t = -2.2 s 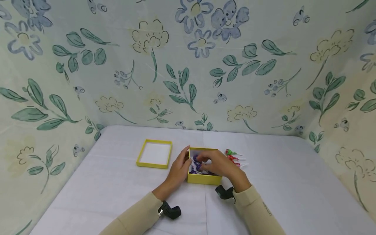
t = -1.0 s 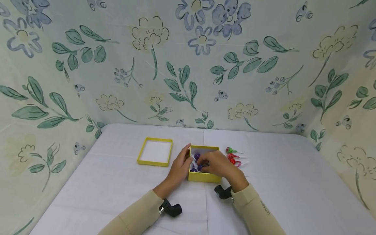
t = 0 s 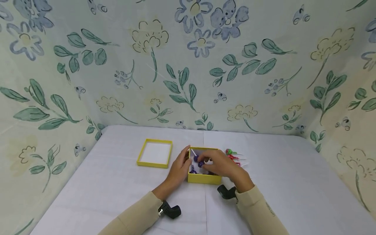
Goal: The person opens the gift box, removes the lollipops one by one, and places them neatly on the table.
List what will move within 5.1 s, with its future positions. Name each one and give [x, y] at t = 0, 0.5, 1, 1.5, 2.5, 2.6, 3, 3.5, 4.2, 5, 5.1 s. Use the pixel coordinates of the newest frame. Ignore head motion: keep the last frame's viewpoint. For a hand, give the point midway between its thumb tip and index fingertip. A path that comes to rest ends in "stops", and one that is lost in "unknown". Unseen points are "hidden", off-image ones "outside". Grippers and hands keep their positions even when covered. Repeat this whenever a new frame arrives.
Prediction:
purple lollipop: [201, 164] [208, 157] [223, 150] [237, 147] [246, 145] [246, 146] [246, 147] [246, 152] stops
right hand: [203, 166] [210, 159] [224, 153] [237, 148] [249, 145] [249, 146] [250, 148] [250, 152] stops

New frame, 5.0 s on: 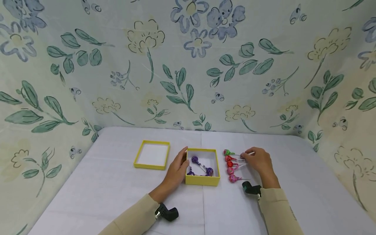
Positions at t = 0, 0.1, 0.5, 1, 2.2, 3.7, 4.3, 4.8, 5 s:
right hand: [248, 155] [249, 154] [247, 149] [239, 145] [216, 150] [197, 155] [197, 159] stops

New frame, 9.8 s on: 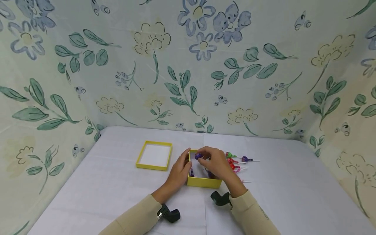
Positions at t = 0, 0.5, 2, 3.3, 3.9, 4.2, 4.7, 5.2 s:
purple lollipop: [198, 156] [202, 153] [216, 150] [241, 151] [246, 151] [248, 153] [249, 156] [249, 159]
right hand: [200, 157] [205, 153] [218, 150] [243, 152] [250, 152] [252, 152] [252, 155] [251, 160]

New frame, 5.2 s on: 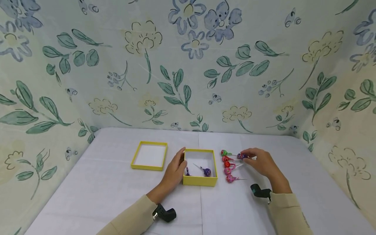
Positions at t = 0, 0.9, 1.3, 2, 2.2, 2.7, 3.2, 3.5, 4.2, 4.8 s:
right hand: [246, 157] [245, 161] [244, 162] [245, 163] [245, 162] [245, 158] [239, 156] [236, 156] [221, 162] [212, 166]

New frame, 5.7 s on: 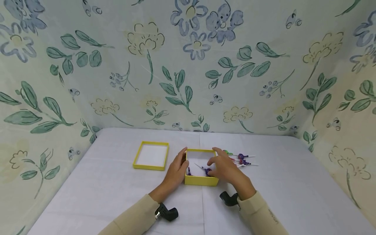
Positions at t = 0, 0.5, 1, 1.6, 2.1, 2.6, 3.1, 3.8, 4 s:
purple lollipop: [207, 172] [208, 171] [208, 170] [209, 158] [210, 157] [214, 156] [217, 153] [231, 148] [235, 147]
right hand: [210, 172] [210, 173] [210, 172] [210, 161] [211, 158] [215, 156] [217, 153] [232, 150] [236, 149]

